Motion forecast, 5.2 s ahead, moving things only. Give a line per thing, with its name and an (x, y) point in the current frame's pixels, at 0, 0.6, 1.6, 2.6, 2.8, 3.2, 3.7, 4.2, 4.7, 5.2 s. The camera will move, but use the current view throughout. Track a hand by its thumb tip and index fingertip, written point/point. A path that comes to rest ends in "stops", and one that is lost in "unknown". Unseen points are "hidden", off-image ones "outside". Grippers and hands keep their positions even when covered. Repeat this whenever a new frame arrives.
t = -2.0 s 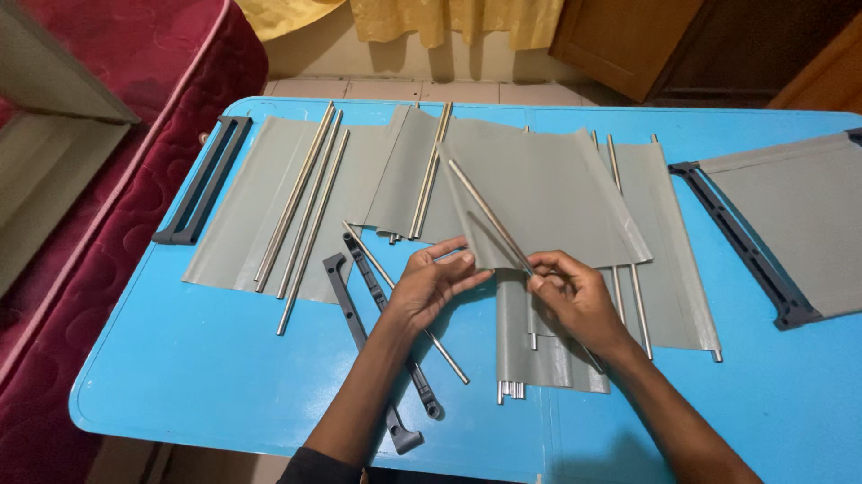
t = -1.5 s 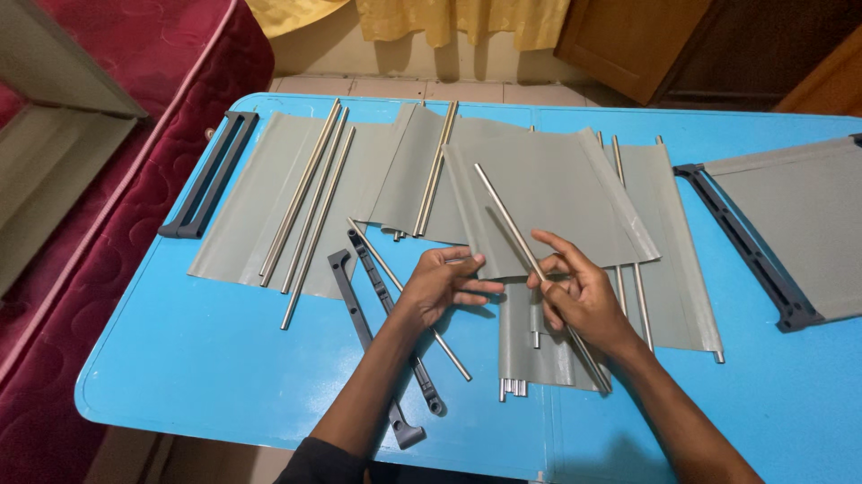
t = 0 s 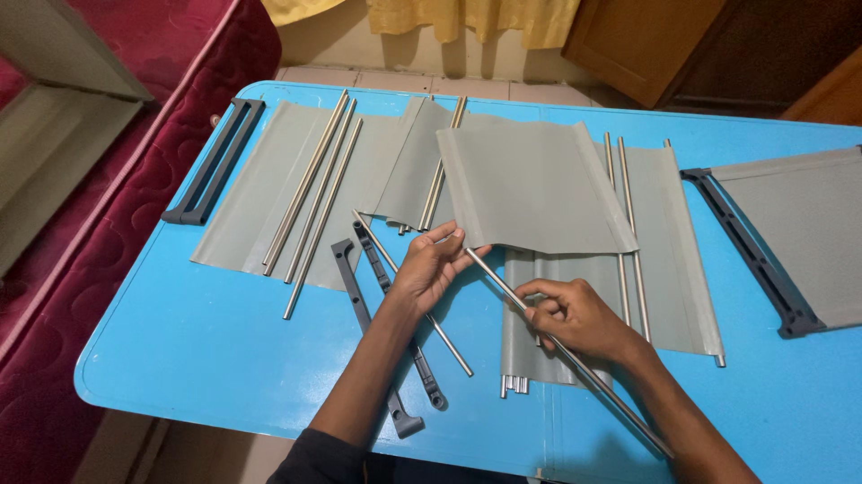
gray fabric shelf panel: (532, 188) (536, 188) (540, 189) (545, 190) (536, 185) (551, 194) (532, 186) (541, 190) (551, 198) (549, 199)
steel rod: (559, 343) (553, 357) (519, 325) (498, 262) (493, 253) (495, 233) (481, 230) (485, 224) (490, 214) (485, 211)
left hand: (461, 232)/(472, 223) (469, 236)/(476, 229) (495, 254)/(498, 245) (496, 253)/(496, 247) (491, 247)/(493, 244) (503, 261)/(504, 260) (488, 247)/(491, 249) (498, 257)/(500, 259) (508, 269)/(509, 272) (507, 265)/(507, 266)
right hand: (537, 320)/(513, 304) (522, 312)/(504, 300) (508, 319)/(498, 329) (512, 347)/(523, 362) (512, 357)/(525, 371) (512, 318)/(525, 339) (515, 333)/(526, 351) (511, 318)/(519, 337) (510, 307)/(517, 324) (508, 303)/(509, 326)

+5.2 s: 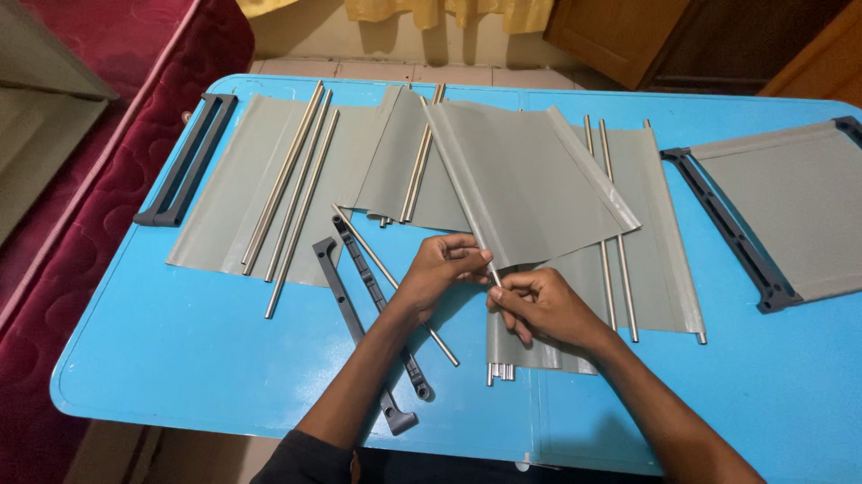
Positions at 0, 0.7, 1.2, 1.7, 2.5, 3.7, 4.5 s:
gray fabric shelf panel: (529, 184) (517, 182) (496, 212) (519, 209) stops
steel rod: (463, 199) (441, 191) (420, 168) (444, 173) (437, 189) stops
steel rod: (393, 282) (393, 282) (393, 282) (393, 282) (393, 282) (421, 278) (461, 365)
left hand: (489, 253)/(490, 254) (462, 247)/(466, 234) (411, 237)/(404, 229) (429, 241)/(420, 213) (426, 282)/(415, 243) (461, 329)/(488, 327) (552, 318)/(559, 291)
right hand: (492, 292)/(493, 314) (538, 237)/(528, 250) (622, 204)/(607, 195) (576, 233)/(589, 191) (582, 233)/(586, 210) (576, 234)/(580, 218) (595, 222)/(588, 211)

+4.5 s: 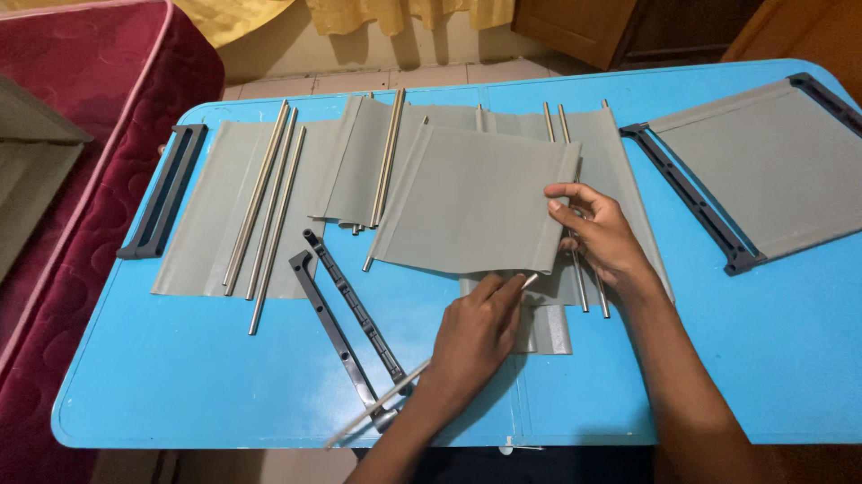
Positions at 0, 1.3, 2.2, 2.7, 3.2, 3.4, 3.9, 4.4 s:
steel rod: (431, 362) (482, 390) (485, 386) (484, 386) (486, 383) (496, 379) (499, 374) (521, 300)
left hand: (518, 305)/(522, 278) (516, 298)/(533, 296) (518, 297)/(535, 295) (516, 298)/(534, 296) (517, 292)/(531, 294) (518, 283)/(525, 283) (518, 339)/(534, 351) (524, 302)/(544, 308)
right hand: (552, 206)/(547, 196) (529, 243)/(521, 207) (531, 242)/(522, 207) (530, 243)/(522, 207) (527, 246)/(520, 208) (530, 254)/(520, 228) (532, 239)/(528, 215) (524, 266)/(516, 253)

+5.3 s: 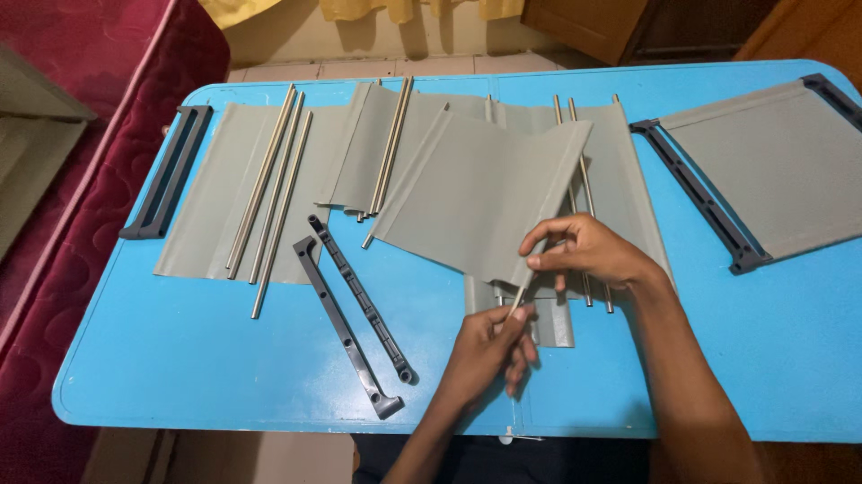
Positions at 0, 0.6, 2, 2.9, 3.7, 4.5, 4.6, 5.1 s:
steel rod: (537, 255) (546, 242) (554, 230) stops
dark plastic side bracket: (360, 297) (360, 297) (360, 297) (364, 298) (428, 306) (446, 305) (442, 308) (433, 306)
left hand: (523, 310)/(541, 318) (507, 336)/(517, 344) (493, 318)/(487, 318) (352, 252)/(327, 239) (389, 263)/(334, 213) (369, 255)/(376, 248) (362, 256)/(371, 250) (337, 253)/(365, 253)
right hand: (532, 264)/(525, 255) (532, 263)/(528, 255) (526, 280)/(520, 271) (498, 253)/(497, 259) (493, 270)/(485, 272) (453, 300)/(459, 302) (453, 272)/(461, 275) (354, 237)/(346, 234)

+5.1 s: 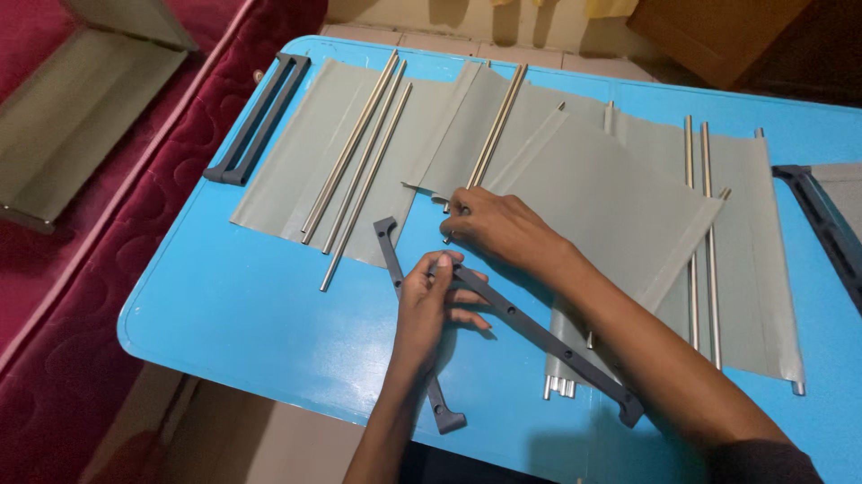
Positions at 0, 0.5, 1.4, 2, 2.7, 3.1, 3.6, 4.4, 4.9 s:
gray fabric shelf panel: (599, 215) (630, 220) (704, 261) (695, 260) (711, 268) (718, 267) (717, 268) (669, 282) (684, 257)
steel rod: (505, 172) (536, 174) (657, 197) (657, 206) (670, 214) (679, 217) (678, 216) (631, 181) (623, 182)
dark plastic side bracket: (536, 333) (559, 341) (591, 349) (555, 364) (560, 366) (575, 363) (574, 368) (577, 349) (575, 346)
left hand: (443, 253)/(464, 257) (474, 257)/(483, 261) (526, 242)/(538, 250) (532, 230)/(548, 253) (541, 238)/(557, 249) (541, 236)/(555, 246) (543, 240)/(558, 247) (519, 228)/(532, 239) (520, 232)/(526, 235)
right hand: (455, 238)/(446, 232) (500, 232)/(485, 229) (601, 249)/(565, 239) (569, 248)/(557, 235) (562, 244)/(564, 233) (561, 241)/(563, 233) (562, 246)/(559, 236) (597, 220)/(583, 198) (593, 229)/(561, 207)

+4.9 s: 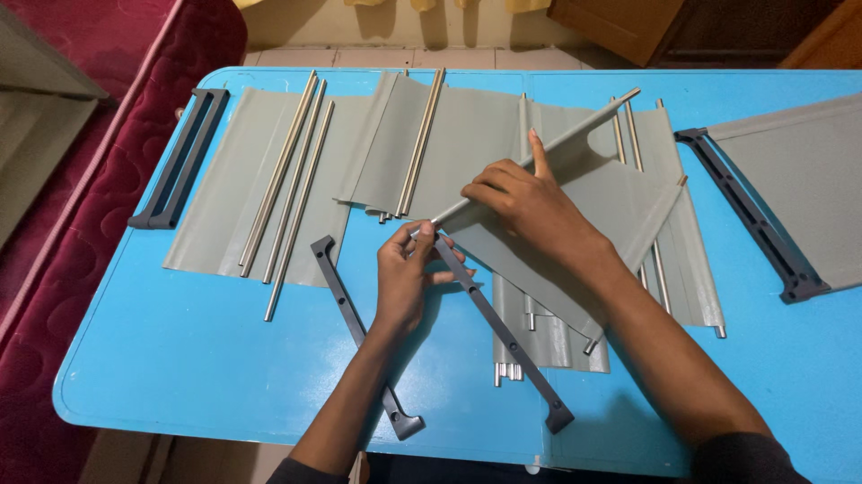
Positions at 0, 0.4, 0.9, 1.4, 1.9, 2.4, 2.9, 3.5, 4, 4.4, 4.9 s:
gray fabric shelf panel: (593, 222) (577, 212) (552, 227) (549, 217) (548, 222) (547, 241) (575, 234) (602, 215) (604, 220) stops
steel rod: (529, 160) (510, 165) (491, 162) (477, 167) (480, 169) (492, 169) (532, 146) (580, 131) (581, 141) (584, 147) (579, 152)
steel rod: (638, 261) (638, 261) (634, 267) (646, 261) (646, 270) (644, 277) (655, 298) (668, 300) (668, 302) (663, 308) (663, 308)
dark plastic side bracket: (496, 324) (489, 319) (495, 299) (501, 289) (493, 288) (464, 286) (476, 265) (497, 232) (496, 231) (494, 241) (487, 244)
left hand: (428, 224)/(440, 227) (424, 222)/(432, 219) (430, 228)/(413, 217) (445, 258)/(429, 250) (511, 301)/(501, 329) (483, 292)/(492, 316) (482, 278)/(495, 297) (500, 239)/(512, 256) (497, 238)/(512, 257) (509, 291)/(517, 304) (511, 319)/(511, 340)
right hand: (503, 210)/(468, 194) (494, 228)/(476, 207) (603, 338)/(590, 324) (595, 341)/(589, 324) (593, 341)/(583, 325) (557, 356)/(549, 347) (563, 352)/(561, 336) (572, 322)/(563, 306) (565, 324)/(556, 306) (555, 326)/(547, 308) (547, 334)/(534, 320)

